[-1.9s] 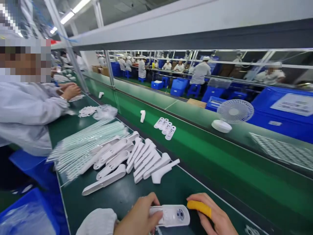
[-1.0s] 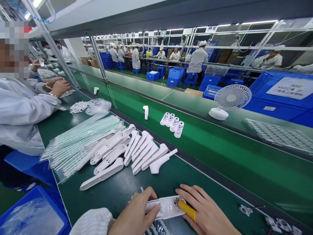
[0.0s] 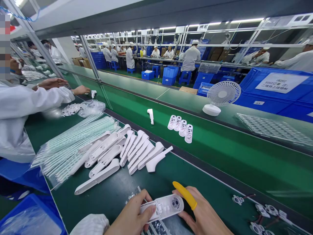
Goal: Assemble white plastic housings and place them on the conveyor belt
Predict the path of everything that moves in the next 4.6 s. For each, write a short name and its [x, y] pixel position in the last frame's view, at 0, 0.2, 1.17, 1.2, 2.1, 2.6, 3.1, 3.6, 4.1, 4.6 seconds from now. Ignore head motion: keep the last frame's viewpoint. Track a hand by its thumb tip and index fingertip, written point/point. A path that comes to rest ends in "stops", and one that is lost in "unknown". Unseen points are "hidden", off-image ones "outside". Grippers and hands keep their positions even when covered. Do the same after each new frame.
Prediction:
white plastic housing: [163, 208] [164, 210] [166, 221] [167, 222] [177, 201] [216, 154] [227, 161] [249, 175] stops
white plastic housing: [151, 116] [151, 116] [151, 116] [151, 116] [151, 116] [151, 116] [194, 135] [188, 171] [175, 174] [179, 176]
clear plastic sheet with white strips and small parts: [156, 227] [156, 227] [156, 227] [156, 227] [156, 227] [156, 227] [154, 225] [151, 223] outside [155, 234]
left hand: [157, 202]/[151, 207] [158, 202]/[151, 210] [160, 214]/[155, 219] [161, 214]/[156, 219] [148, 195]/[145, 191] [134, 192]/[136, 195] unknown
right hand: [180, 206]/[173, 191] [182, 210]/[175, 193] [185, 218]/[176, 201] [185, 217]/[176, 201] [195, 197]/[189, 183] [228, 157]/[230, 158] [196, 134]/[192, 137] [201, 162]/[197, 171] [181, 169]/[177, 167] [164, 218]/[167, 223]

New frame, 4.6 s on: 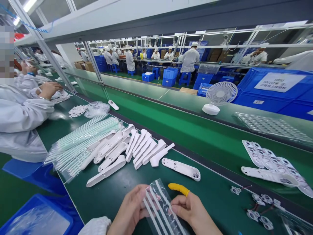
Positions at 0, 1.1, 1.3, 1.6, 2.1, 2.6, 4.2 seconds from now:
white plastic housing: [181, 169] [181, 169] [181, 169] [181, 167] [180, 184] [175, 197] [177, 206]
left hand: [149, 187]/[152, 193] [159, 199]/[159, 207] [152, 197]/[148, 193] [157, 175]/[162, 163] [170, 189]/[173, 179] [164, 205]/[170, 191] [157, 219]/[165, 206]
right hand: [169, 204]/[171, 209] [166, 196]/[166, 205] [179, 182]/[178, 188] [196, 174]/[196, 178] [199, 183]/[209, 200] [190, 193]/[192, 205] [197, 199]/[189, 187]

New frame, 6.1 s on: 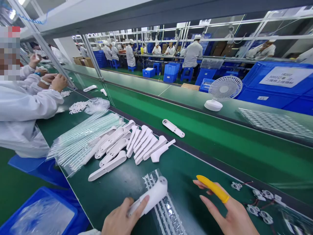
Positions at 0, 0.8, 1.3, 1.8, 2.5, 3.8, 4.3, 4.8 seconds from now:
white plastic housing: [149, 198] [144, 196] [149, 194] [148, 201] [134, 196] [147, 193] [136, 185] hidden
white plastic housing: [174, 128] [174, 128] [174, 128] [174, 128] [174, 128] [252, 163] [243, 157] [182, 171]
left hand: [144, 222]/[146, 194] [144, 204]/[147, 194] [146, 220]/[144, 191] [135, 217]/[146, 198] [135, 201]/[134, 192] [132, 210]/[143, 193] [119, 200]/[133, 181] unknown
right hand: [201, 195]/[197, 180] [171, 181]/[170, 182] [184, 186]/[183, 186] [195, 184]/[190, 184] [172, 197]/[168, 203] [228, 156]/[228, 150] [235, 160]/[240, 162] [177, 178]/[175, 169]

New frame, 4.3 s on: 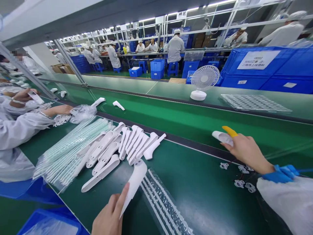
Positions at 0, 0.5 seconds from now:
white plastic housing: [228, 140] [174, 163]
right hand: [222, 143]/[226, 144] [171, 170]/[168, 163]

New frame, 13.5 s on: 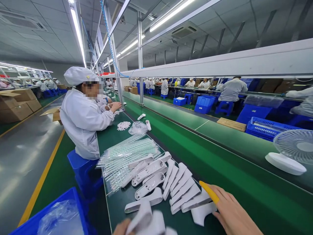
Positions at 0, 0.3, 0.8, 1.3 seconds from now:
white plastic housing: [204, 211] [203, 208] [197, 217] outside
right hand: [220, 206]/[206, 192] [220, 198]/[205, 193] [208, 221]/[193, 203] outside

